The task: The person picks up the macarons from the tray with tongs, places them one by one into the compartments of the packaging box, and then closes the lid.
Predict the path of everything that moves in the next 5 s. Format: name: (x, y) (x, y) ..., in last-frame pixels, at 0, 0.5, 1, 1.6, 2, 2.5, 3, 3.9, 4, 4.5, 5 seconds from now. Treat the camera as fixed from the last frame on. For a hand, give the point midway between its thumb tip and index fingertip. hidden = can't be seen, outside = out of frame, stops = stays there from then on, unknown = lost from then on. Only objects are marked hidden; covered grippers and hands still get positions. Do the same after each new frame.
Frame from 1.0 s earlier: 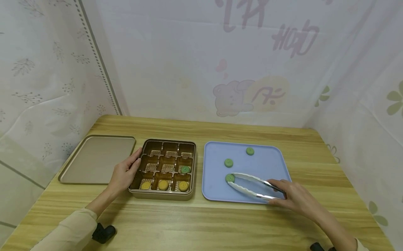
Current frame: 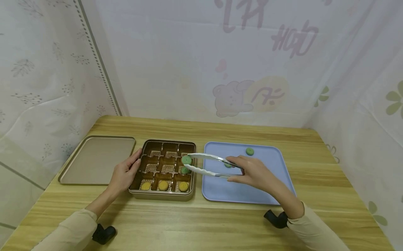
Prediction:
metal tongs with white tips: (220, 167) (205, 163) (201, 164) (201, 164) (207, 165) (235, 168) (256, 173) stops
green macaron: (186, 160) (170, 161) (167, 162) (166, 170) stops
right hand: (222, 172) (203, 168) (199, 167) (198, 167) (206, 170) (232, 173) (254, 179) stops

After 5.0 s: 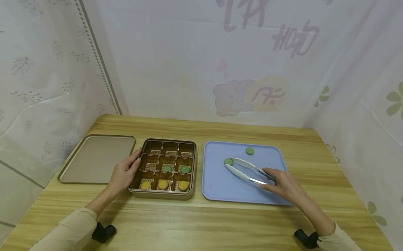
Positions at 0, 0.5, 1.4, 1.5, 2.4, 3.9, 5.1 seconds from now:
metal tongs with white tips: (256, 175) (256, 174) (232, 155) (227, 154) (215, 153) (248, 158) (274, 166)
green macaron: (229, 162) (228, 161) (201, 143) (196, 144) (186, 147) (185, 155) (185, 155)
right hand: (257, 180) (257, 179) (231, 162) (226, 160) (214, 157) (247, 165) (275, 172)

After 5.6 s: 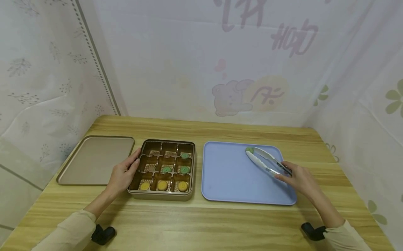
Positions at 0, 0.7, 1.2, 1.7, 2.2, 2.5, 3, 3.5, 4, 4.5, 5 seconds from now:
metal tongs with white tips: (274, 166) (274, 166) (274, 165) (273, 165) (255, 157) (236, 154) (205, 153) (198, 153) (198, 153) (198, 153) (218, 152)
green macaron: (249, 150) (249, 150) (249, 149) (248, 148) (229, 141) (207, 140) (176, 145) (169, 148) (169, 148) (171, 150) (173, 152)
right hand: (275, 171) (274, 171) (274, 171) (273, 169) (255, 166) (235, 163) (205, 157) (197, 156) (196, 156) (196, 157) (216, 157)

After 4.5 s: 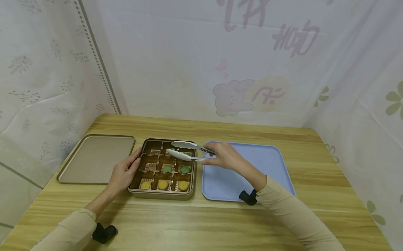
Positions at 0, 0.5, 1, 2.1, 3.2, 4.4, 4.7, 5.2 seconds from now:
metal tongs with white tips: (199, 153) (219, 151) (266, 154) (314, 169) (316, 175) (316, 178) stops
left hand: (135, 153) (135, 153) (134, 153) (134, 153) (135, 153) (134, 152) (130, 153) (83, 155)
right hand: (197, 156) (217, 156) (265, 158) (314, 173) (313, 180) (264, 170) (197, 189) (120, 218)

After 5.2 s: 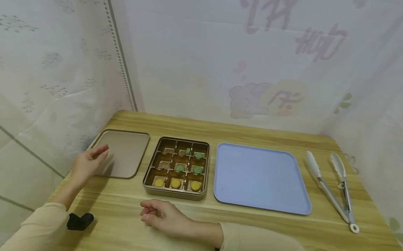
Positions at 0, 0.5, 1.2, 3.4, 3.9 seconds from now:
square gold tin lid: (118, 153) (118, 153) (116, 153) (95, 155) (131, 141)
left hand: (101, 149) (83, 148) (80, 149) unknown
right hand: (135, 212) (113, 190) (120, 172) (116, 167) (154, 156)

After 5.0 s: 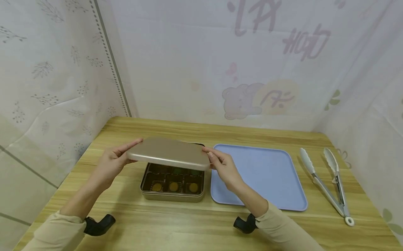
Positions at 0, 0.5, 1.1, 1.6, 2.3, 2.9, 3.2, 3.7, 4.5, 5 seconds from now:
square gold tin lid: (169, 153) (176, 160) (176, 162) stops
left hand: (135, 144) (142, 154) (143, 160) stops

